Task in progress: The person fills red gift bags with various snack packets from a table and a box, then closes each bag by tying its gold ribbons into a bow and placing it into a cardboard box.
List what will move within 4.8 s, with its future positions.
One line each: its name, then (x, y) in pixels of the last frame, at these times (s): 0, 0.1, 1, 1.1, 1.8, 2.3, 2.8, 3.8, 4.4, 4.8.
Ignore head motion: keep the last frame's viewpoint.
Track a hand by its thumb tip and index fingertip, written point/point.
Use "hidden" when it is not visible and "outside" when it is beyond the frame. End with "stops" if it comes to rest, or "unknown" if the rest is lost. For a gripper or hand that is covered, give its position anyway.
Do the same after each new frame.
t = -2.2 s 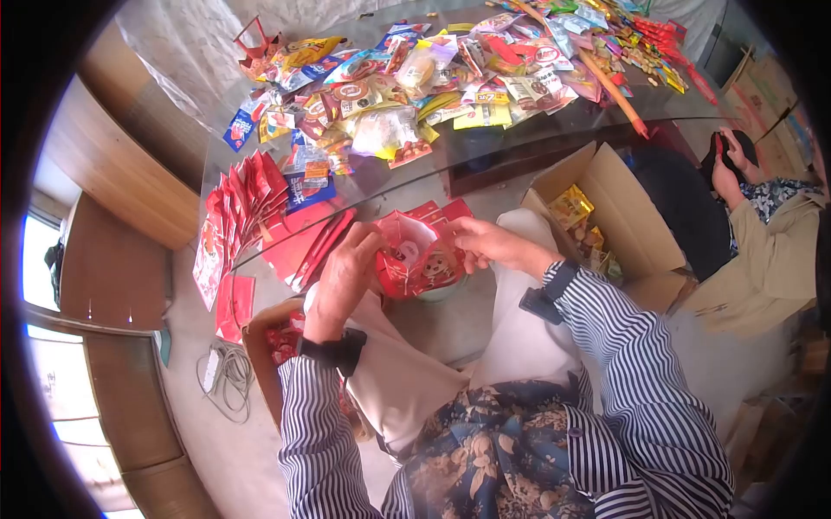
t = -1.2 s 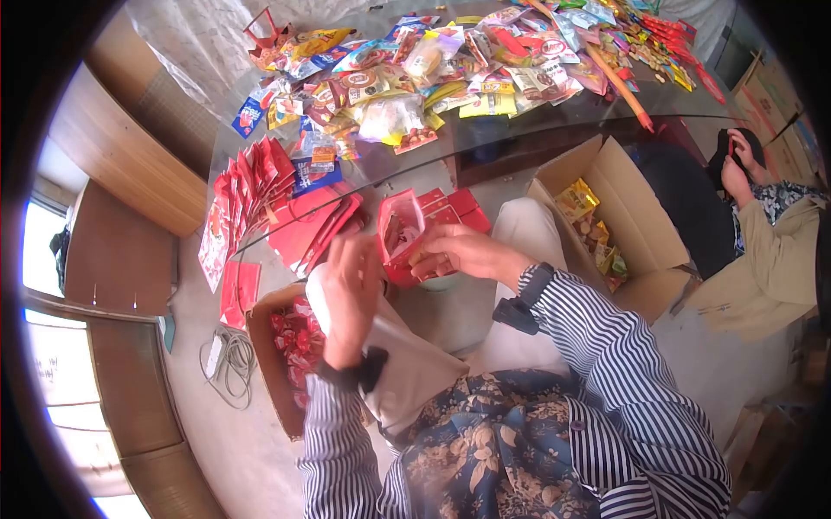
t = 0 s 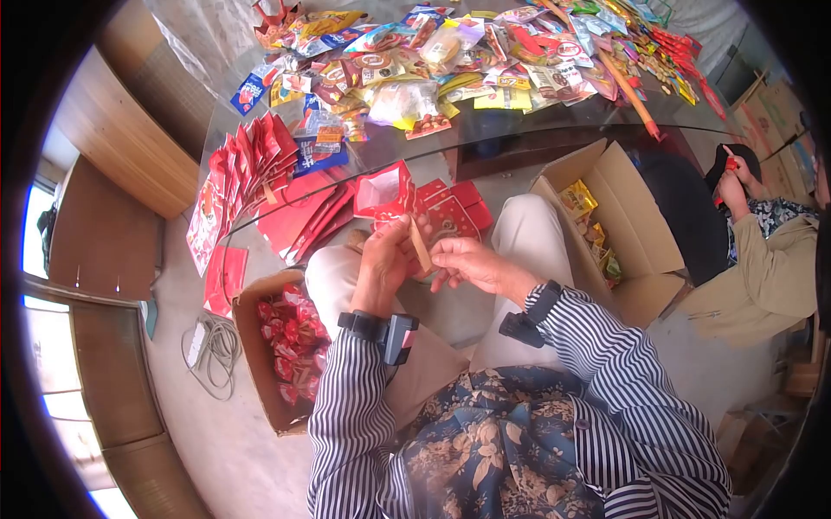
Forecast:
red gift bag with gold ribbons: (396, 218) (396, 218) (393, 216) (393, 217) (393, 217) (400, 216) (421, 226) (411, 222) (421, 221) (423, 224)
right hand: (435, 255)/(427, 263) (436, 250)/(424, 261) (424, 255)/(415, 260) (426, 251)/(414, 259) (425, 255)/(416, 259) (424, 249)/(423, 268) (430, 301)/(441, 302) (410, 250)/(407, 255) (417, 260)/(425, 265) (435, 241)/(433, 242)

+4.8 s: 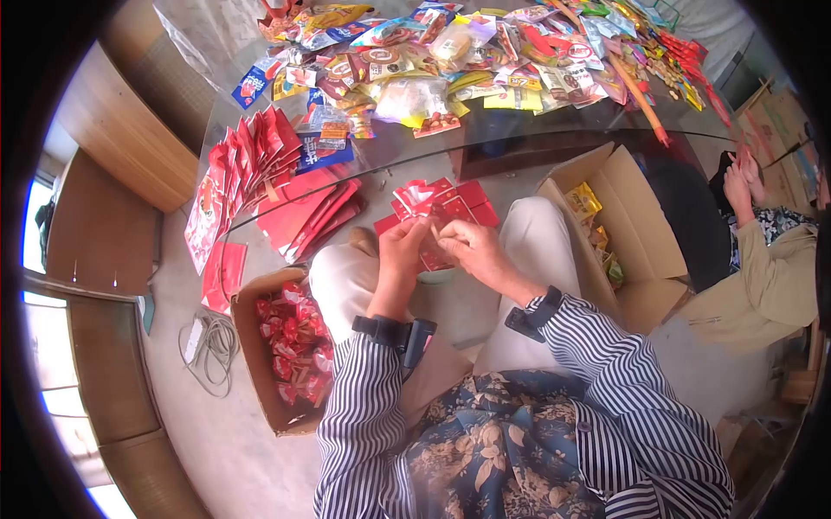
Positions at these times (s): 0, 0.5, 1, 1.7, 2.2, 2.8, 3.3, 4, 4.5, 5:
red gift bag with gold ribbons: (430, 226) (441, 227) (439, 227) (439, 229) (442, 228) (444, 230) (448, 230) (436, 229) (432, 231) (442, 228)
left hand: (425, 219)/(435, 222) (427, 217)/(430, 214) (418, 210)/(425, 203) (424, 214)/(426, 207) (429, 212)/(428, 206) (429, 211)/(429, 207) (437, 217)/(436, 207) (426, 211)/(427, 210) (420, 205)/(421, 205) (407, 203)/(407, 207)
right hand: (442, 243)/(440, 244) (446, 224)/(443, 220) (450, 198)/(444, 197) (437, 213)/(428, 203) (442, 209)/(438, 208) (438, 201)/(439, 201) (446, 208)/(446, 203) (440, 205)/(445, 204) (437, 215)/(443, 212) (468, 216)/(472, 205)

